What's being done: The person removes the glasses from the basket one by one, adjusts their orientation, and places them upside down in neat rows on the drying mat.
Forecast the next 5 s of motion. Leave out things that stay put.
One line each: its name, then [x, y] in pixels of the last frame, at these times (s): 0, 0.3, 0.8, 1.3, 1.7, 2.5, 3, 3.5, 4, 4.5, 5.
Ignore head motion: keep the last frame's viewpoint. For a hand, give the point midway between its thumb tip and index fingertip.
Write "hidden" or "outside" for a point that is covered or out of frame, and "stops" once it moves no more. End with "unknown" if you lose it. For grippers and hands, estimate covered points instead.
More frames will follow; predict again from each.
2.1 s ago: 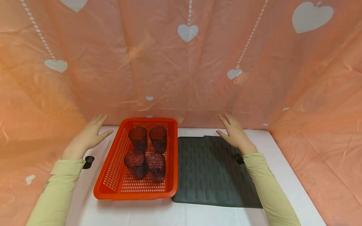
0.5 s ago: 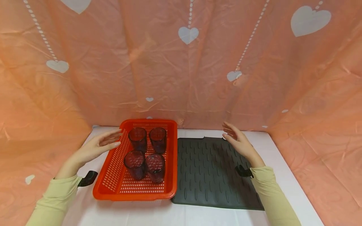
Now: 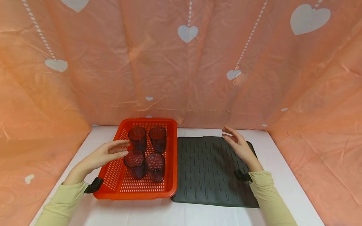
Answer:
dark purple translucent glass: [136, 164] [136, 164] [136, 164] [136, 164] [136, 164] [136, 164] [137, 164] [136, 164] [131, 158] [128, 152] [128, 144]
left hand: [126, 148] [131, 154] [134, 158] [134, 159] [135, 159] [137, 159] [139, 159] [137, 159] [132, 153] [128, 148] [128, 140]
right hand: [222, 132] [221, 136] [218, 138] [217, 140] [216, 141] [216, 143] [218, 143] [217, 143] [217, 143] [215, 141] [212, 139]

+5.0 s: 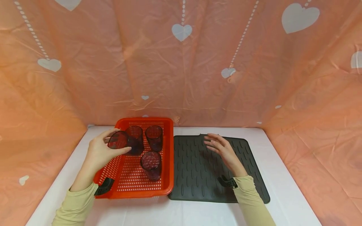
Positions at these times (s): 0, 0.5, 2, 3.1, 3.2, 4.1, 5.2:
dark purple translucent glass: [124, 143] [131, 137] [162, 137] [177, 137] [179, 137] [184, 138] [185, 138]
left hand: [124, 139] [122, 132] [144, 134] [160, 133] [161, 134] [166, 134] [167, 134]
right hand: [207, 137] [206, 137] [199, 134] [196, 128] [196, 128] [193, 133] [191, 136]

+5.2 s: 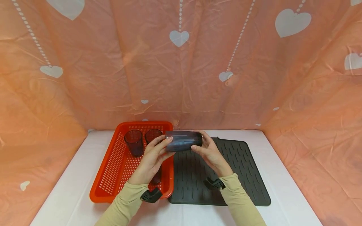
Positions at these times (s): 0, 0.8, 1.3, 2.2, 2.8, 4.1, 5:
dark purple translucent glass: [184, 141] [186, 141] [189, 141] [197, 141] [205, 142] [230, 147] [245, 150]
left hand: [167, 137] [168, 137] [167, 139] [163, 139] [154, 136] [138, 146] [141, 151]
right hand: [190, 139] [194, 138] [197, 137] [206, 137] [214, 138] [240, 143] [253, 148]

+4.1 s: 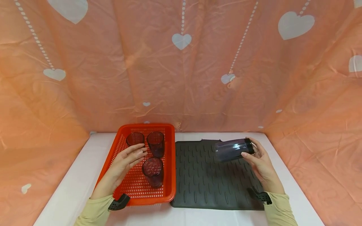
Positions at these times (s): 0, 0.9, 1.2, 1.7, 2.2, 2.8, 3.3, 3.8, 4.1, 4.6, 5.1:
dark purple translucent glass: [233, 150] [247, 153] [251, 156] [258, 158] [260, 161] [261, 162] [261, 163] [259, 163] [257, 163] [255, 162] [254, 162]
left hand: [139, 148] [143, 154] [144, 155] [147, 158] [152, 164] [152, 166] stops
right hand: [243, 146] [256, 151] [260, 153] [266, 155] [268, 158] [267, 157] [265, 157] [262, 157] [259, 157] [256, 156] [254, 156]

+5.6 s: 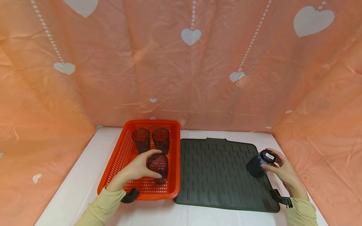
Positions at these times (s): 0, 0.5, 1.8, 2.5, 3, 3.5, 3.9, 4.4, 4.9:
dark purple translucent glass: [158, 168] [158, 168] [159, 169] [156, 164] [155, 157] [156, 152] [157, 148] [162, 143] [167, 142]
left hand: [160, 164] [160, 165] [159, 164] [156, 158] [153, 152] [152, 147] [150, 143] [151, 139] [153, 138]

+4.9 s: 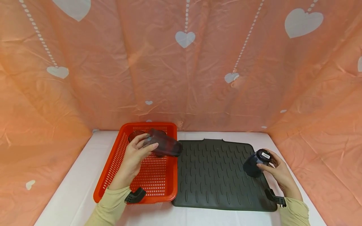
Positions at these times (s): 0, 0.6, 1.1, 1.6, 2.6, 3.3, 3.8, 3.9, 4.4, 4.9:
dark purple translucent glass: [163, 144] [170, 142] [173, 140] [176, 140] [185, 140] [189, 141] [191, 141] [191, 141] [193, 141] [197, 140]
left hand: [150, 140] [155, 139] [158, 138] [161, 139] [171, 138] [175, 139] [177, 139] [177, 139] [179, 139] [183, 138]
right hand: [259, 157] [259, 157] [259, 157] [259, 157] [259, 158] [259, 158] [260, 149] [260, 146] [250, 136] [228, 138]

